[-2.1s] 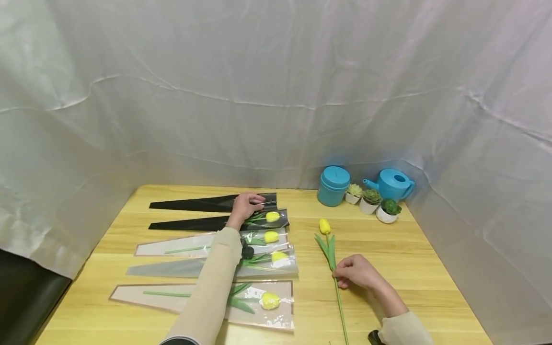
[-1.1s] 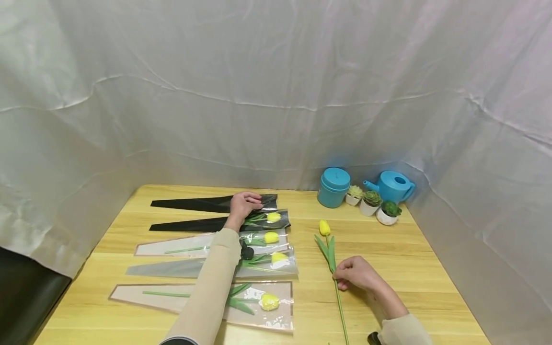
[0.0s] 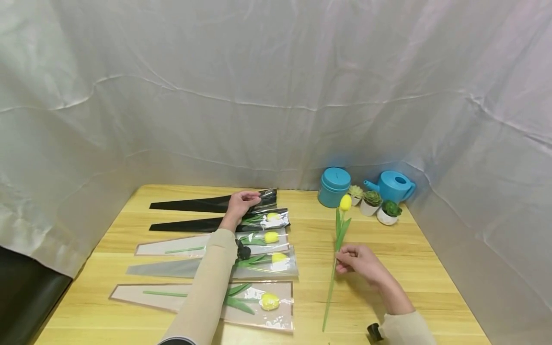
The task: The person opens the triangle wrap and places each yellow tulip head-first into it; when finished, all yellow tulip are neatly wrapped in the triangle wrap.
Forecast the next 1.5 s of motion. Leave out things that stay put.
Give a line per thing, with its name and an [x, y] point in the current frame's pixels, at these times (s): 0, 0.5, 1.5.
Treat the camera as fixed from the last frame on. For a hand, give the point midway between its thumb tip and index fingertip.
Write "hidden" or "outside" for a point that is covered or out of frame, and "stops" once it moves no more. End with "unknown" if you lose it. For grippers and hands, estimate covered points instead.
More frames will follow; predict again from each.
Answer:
yellow tulip with green stem: [336, 252] [340, 243] [340, 206]
right hand: [337, 257] [339, 247] [338, 211]

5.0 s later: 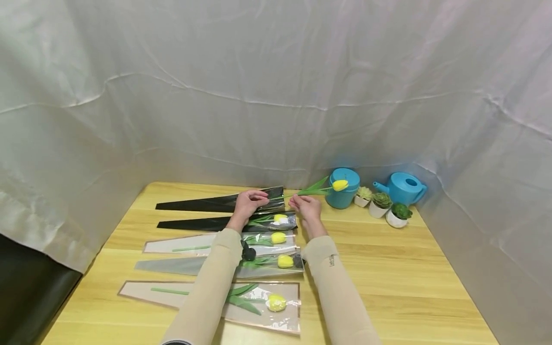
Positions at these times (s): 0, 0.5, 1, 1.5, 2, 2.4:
yellow tulip with green stem: [296, 195] [291, 196] [288, 204] stops
right hand: [294, 195] [289, 197] [313, 197] [325, 201] [324, 207] [326, 212]

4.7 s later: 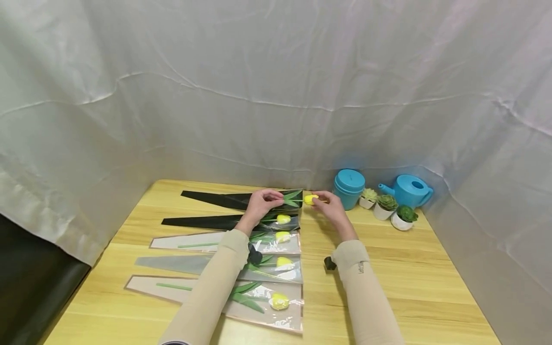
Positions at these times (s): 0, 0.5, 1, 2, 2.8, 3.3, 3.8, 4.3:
yellow tulip with green stem: [270, 198] [268, 199] [266, 200] [257, 203] [257, 207] stops
left hand: [285, 199] [288, 198] [290, 198] [291, 199] [278, 200] [276, 200] stops
right hand: [314, 196] [311, 193] [309, 190] [303, 195] [303, 196] [304, 198] stops

